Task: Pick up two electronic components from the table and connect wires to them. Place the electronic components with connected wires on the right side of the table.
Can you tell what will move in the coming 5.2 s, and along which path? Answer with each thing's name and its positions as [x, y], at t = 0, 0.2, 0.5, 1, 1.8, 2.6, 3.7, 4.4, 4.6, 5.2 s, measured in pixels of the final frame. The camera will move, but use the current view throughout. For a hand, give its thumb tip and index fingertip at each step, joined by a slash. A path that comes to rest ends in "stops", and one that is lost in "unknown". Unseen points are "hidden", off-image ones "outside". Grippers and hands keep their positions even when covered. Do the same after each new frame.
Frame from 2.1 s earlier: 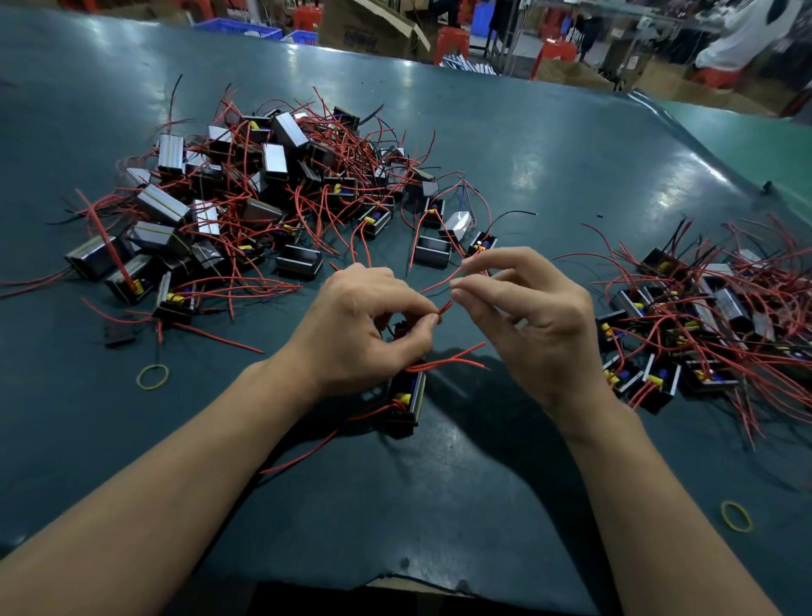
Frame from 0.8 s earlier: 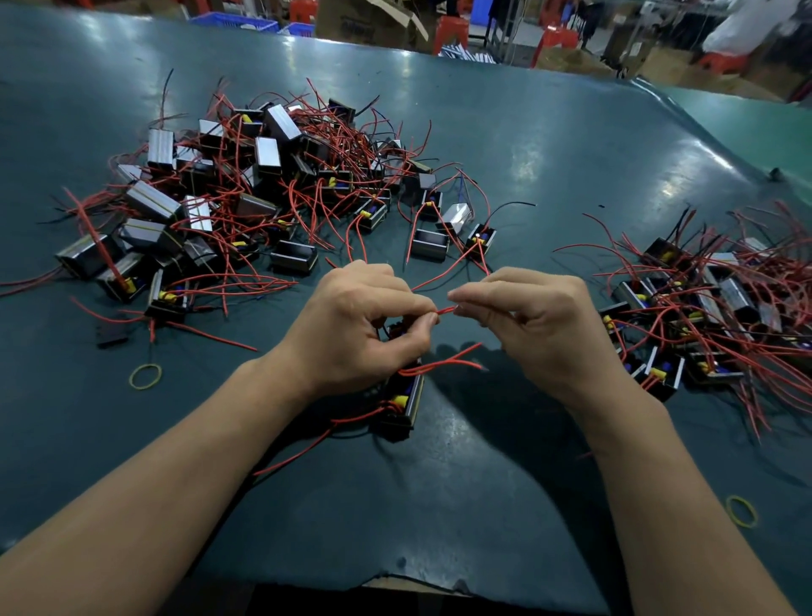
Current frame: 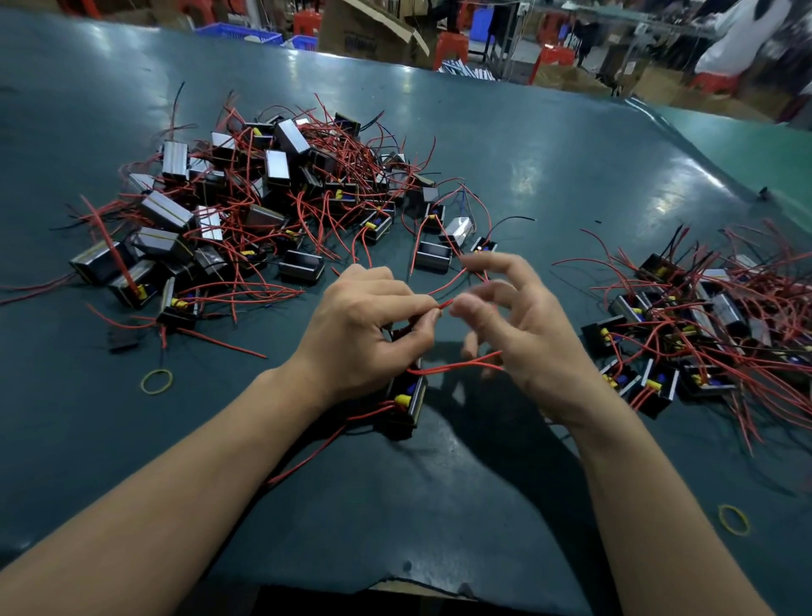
black and silver module with red wires: [402, 405] [404, 406] [402, 416] [448, 375] [629, 217] hidden hidden hidden hidden hidden
black and silver module with red wires: [401, 334] [402, 336] [407, 349] [447, 330] hidden hidden hidden hidden hidden hidden
left hand: [429, 308]/[429, 315] [431, 313]/[434, 320] [445, 320]/[431, 332] [402, 256]/[408, 241] [333, 229]/[339, 235] [308, 262]/[287, 243] [331, 241]/[288, 225] [337, 261]/[295, 220] [354, 255]/[308, 230] [412, 206]/[396, 117]
right hand: [454, 303]/[454, 279] [453, 321]/[441, 300] [459, 320]/[459, 342] [498, 260]/[475, 312] [628, 228]/[595, 222] [530, 269]/[510, 255] [531, 276]/[510, 256] [520, 274]/[502, 255] [521, 274]/[505, 256] [497, 266]/[468, 261]

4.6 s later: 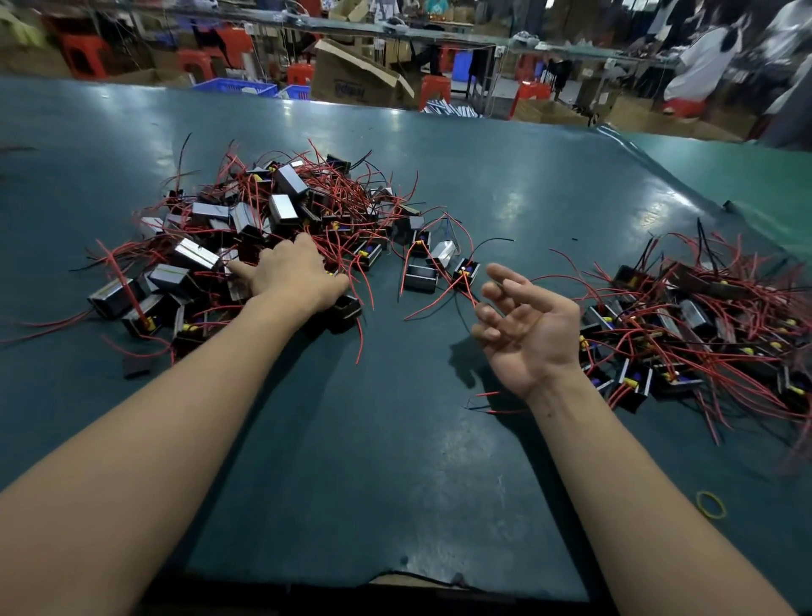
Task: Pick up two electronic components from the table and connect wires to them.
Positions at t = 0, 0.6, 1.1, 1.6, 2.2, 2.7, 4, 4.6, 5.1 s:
black and silver module with red wires: hidden [379, 209] [467, 310] [479, 303] [454, 326] [446, 348] [417, 363] [427, 366] [438, 355]
black and silver module with red wires: [343, 311] [343, 311] hidden hidden [423, 323] [414, 333] [382, 387] [369, 368] [371, 365]
left hand: [348, 280]/[304, 260] [395, 232]/[376, 158] [423, 335]/[406, 258] [370, 292]/[350, 248] [418, 295]/[419, 297] [406, 293]/[413, 285] [394, 275]/[380, 273] [373, 292]/[361, 273] [375, 283]/[376, 288]
right hand: [498, 288]/[482, 273] [476, 282]/[450, 279] [465, 283]/[447, 277] [480, 281]/[473, 270] [441, 300]/[442, 305] [451, 299]/[450, 294] [449, 299]/[448, 297] [429, 328]/[425, 323] [465, 297]/[464, 287]

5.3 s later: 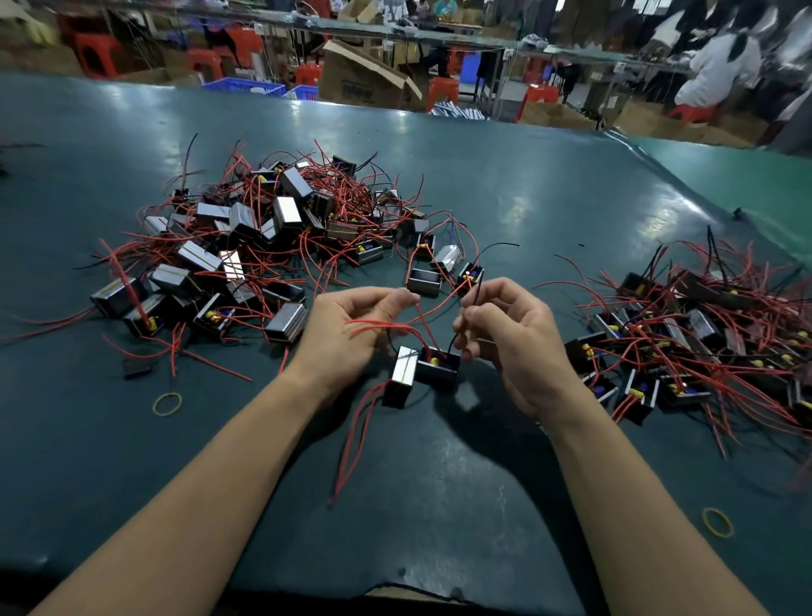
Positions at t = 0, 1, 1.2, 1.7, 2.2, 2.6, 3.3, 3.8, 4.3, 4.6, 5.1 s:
black and silver module with red wires: [438, 368] [423, 405] [424, 394] [415, 381] [402, 373] [407, 377] [409, 384] [409, 385] [407, 381] [408, 384] [412, 378]
left hand: [405, 295]/[415, 299] [427, 308]/[434, 303] [429, 309]/[438, 306] [432, 311]/[435, 303] [416, 304]/[420, 305] [428, 311]/[434, 308] [430, 313]/[438, 312] [431, 321]/[438, 321] [424, 317]/[430, 321] [429, 324]/[436, 327] [429, 320]/[435, 320]
right hand: [467, 317]/[467, 308] [435, 310]/[437, 308] [444, 303]/[447, 299] [454, 298]/[457, 297] [490, 284]/[487, 292] [458, 306]/[460, 308] [450, 314]/[452, 312] [448, 315]/[445, 320] [449, 325]/[452, 309] [448, 324]/[444, 318] [440, 308]/[449, 346]

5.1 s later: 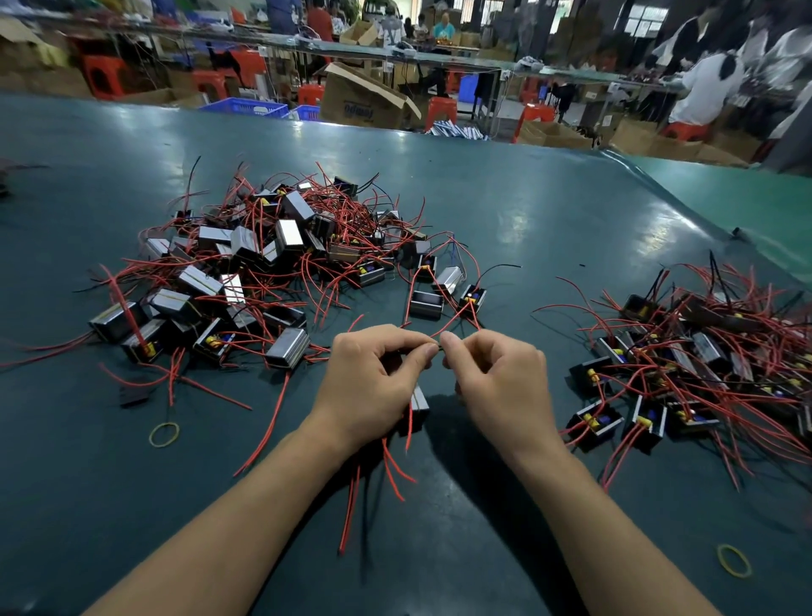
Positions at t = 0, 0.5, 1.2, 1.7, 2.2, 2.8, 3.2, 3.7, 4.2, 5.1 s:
black and silver module with red wires: [414, 406] [413, 410] [430, 413] [439, 410] [449, 407] [441, 419] [426, 425] [412, 425] [408, 423] [394, 440]
left hand: [431, 347]/[438, 347] [431, 348]/[437, 351] [373, 311]/[371, 324] [416, 350]/[419, 343] [398, 324]/[405, 318] [439, 351]/[444, 330] [436, 339]/[442, 322] [433, 336]/[437, 320] [428, 335]/[431, 325] [434, 352]/[440, 345]
right hand: [442, 335]/[452, 373] [450, 344]/[448, 348] [483, 338]/[482, 353] [399, 383]/[394, 368] [464, 332]/[456, 329] [466, 319]/[459, 320] [462, 320]/[464, 311] [457, 324]/[449, 316] [457, 328]/[455, 320] [452, 332]/[461, 357]

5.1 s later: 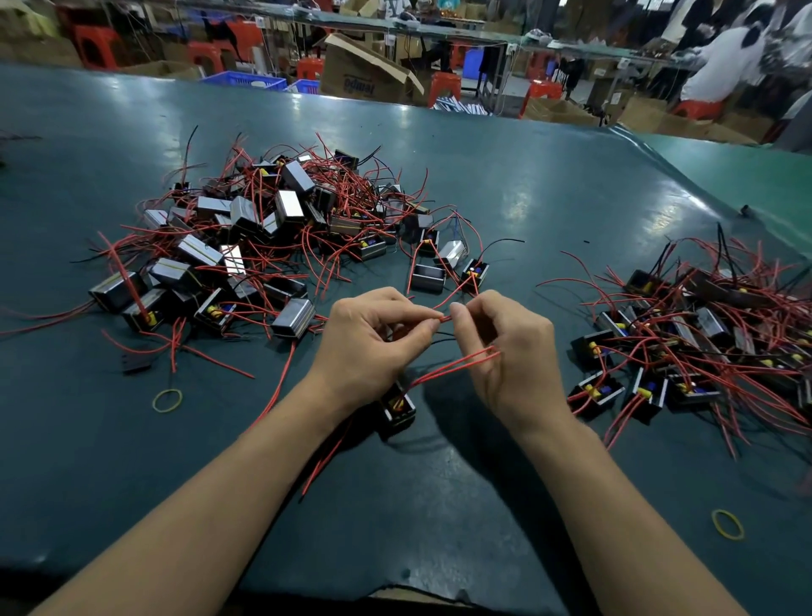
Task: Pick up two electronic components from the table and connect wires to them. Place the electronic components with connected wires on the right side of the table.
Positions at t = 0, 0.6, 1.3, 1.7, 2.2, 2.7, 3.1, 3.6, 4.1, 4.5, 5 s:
black and silver module with red wires: [395, 408] [395, 402] [389, 407] [398, 408] [442, 389] [532, 384] [531, 363] [531, 336] hidden hidden hidden
black and silver module with red wires: hidden hidden hidden hidden [419, 359] [438, 351] [454, 355] [527, 274] [712, 318] stops
left hand: [435, 322]/[441, 315] [431, 320]/[437, 316] [421, 311]/[428, 308] [431, 317]/[439, 315] [412, 294]/[422, 290] [420, 318]/[424, 332] [418, 322]/[428, 302] [419, 327]/[425, 318] [414, 319]/[420, 311] [345, 292]/[332, 270] [332, 280]/[318, 259]
right hand: [454, 302]/[463, 327] [459, 311]/[457, 327] [458, 317]/[452, 296] [453, 303]/[453, 326] [496, 277]/[481, 298] [618, 299]/[613, 270] [417, 352]/[452, 316] [522, 272]/[535, 276] [645, 302]/[617, 271] [554, 276]/[548, 260] [516, 296]/[504, 280]

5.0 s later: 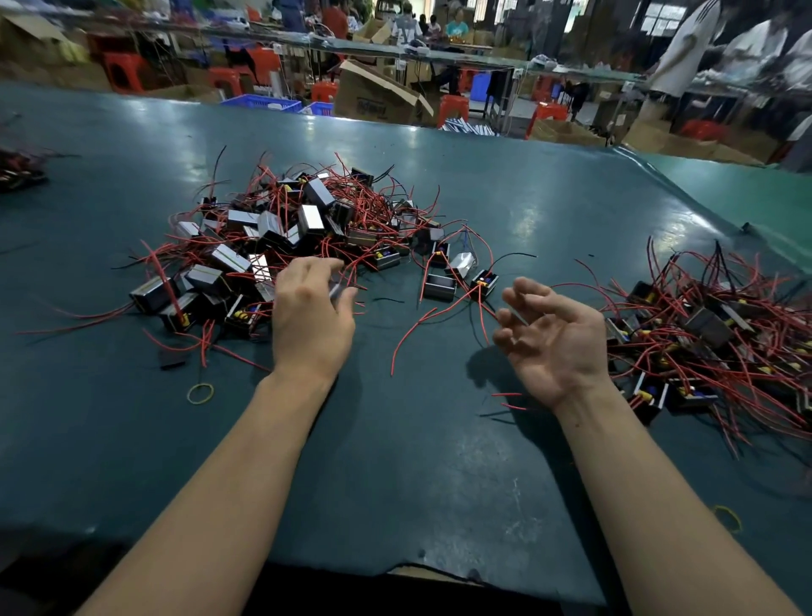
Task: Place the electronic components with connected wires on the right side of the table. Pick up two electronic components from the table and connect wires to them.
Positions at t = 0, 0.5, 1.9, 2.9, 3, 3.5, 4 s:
black and silver module with red wires: [311, 222] hidden [497, 326] [505, 326] [516, 320] [500, 344] [479, 357]
black and silver module with red wires: hidden hidden [398, 306] [372, 291] [386, 297] [404, 356] [405, 376]
left hand: [351, 286]/[339, 266] [316, 238]/[312, 211] [402, 315]/[401, 280] [359, 257]/[362, 264] [368, 260]/[372, 261] [416, 299]/[421, 308] [431, 312]/[439, 309]
right hand: [522, 302]/[512, 286] [511, 317]/[499, 299] [491, 310]/[478, 298] [536, 272]/[506, 296] [551, 270]/[528, 294] [501, 302]/[490, 291] [474, 320]/[464, 310]

